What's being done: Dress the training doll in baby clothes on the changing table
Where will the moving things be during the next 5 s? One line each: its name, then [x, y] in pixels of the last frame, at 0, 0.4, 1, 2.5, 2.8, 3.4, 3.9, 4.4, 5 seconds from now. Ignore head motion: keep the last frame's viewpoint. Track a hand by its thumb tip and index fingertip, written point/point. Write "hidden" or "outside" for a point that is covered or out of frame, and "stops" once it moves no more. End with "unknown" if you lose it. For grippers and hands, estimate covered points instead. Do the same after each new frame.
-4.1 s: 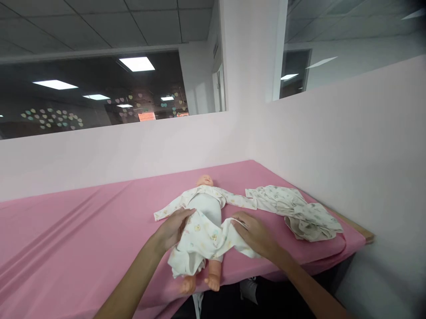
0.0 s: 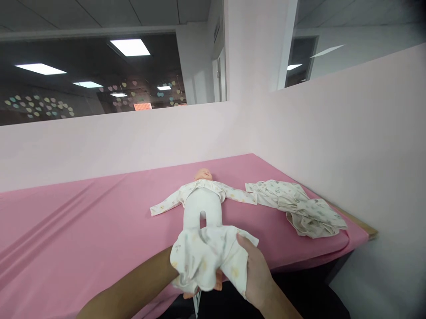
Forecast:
white printed baby pants: hidden [218, 252] [213, 265] [213, 271] [208, 284] [202, 288] [195, 292] [208, 289] [210, 286]

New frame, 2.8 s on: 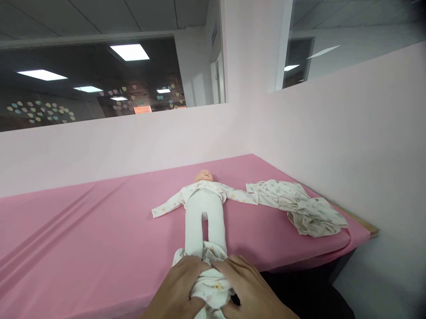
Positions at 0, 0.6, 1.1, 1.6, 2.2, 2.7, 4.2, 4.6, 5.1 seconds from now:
white printed baby pants: [210, 284] [204, 287] [198, 291] [211, 288] [213, 286] [215, 285] [216, 259] [217, 261] [217, 256]
right hand: [229, 307]/[206, 269] [237, 276]/[215, 255] [216, 276]/[205, 262] [218, 247]/[209, 227] [221, 269]/[205, 253] [219, 303]/[217, 263] [228, 255]/[225, 256] [230, 259]/[227, 242] [237, 263]/[226, 236]

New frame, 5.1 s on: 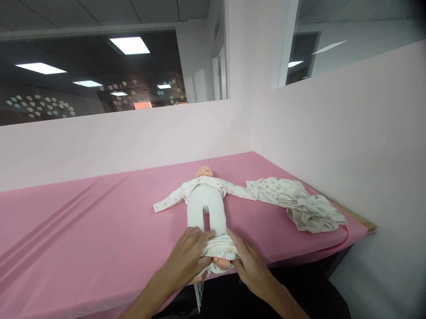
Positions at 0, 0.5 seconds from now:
white printed baby pants: [217, 250] [209, 255]
left hand: [206, 258]/[216, 238] [195, 233]/[197, 240]

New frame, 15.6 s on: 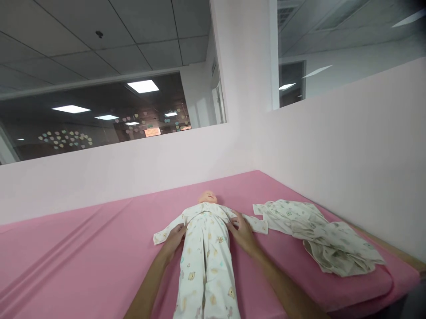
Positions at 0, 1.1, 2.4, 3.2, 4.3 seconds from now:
white long-sleeved baby top: [208, 211] [208, 211] [208, 211] [201, 225] [204, 225]
right hand: [231, 224]/[230, 215] [231, 225]/[229, 227] [223, 232]/[220, 237] [203, 204]/[204, 202] [205, 201]/[204, 203]

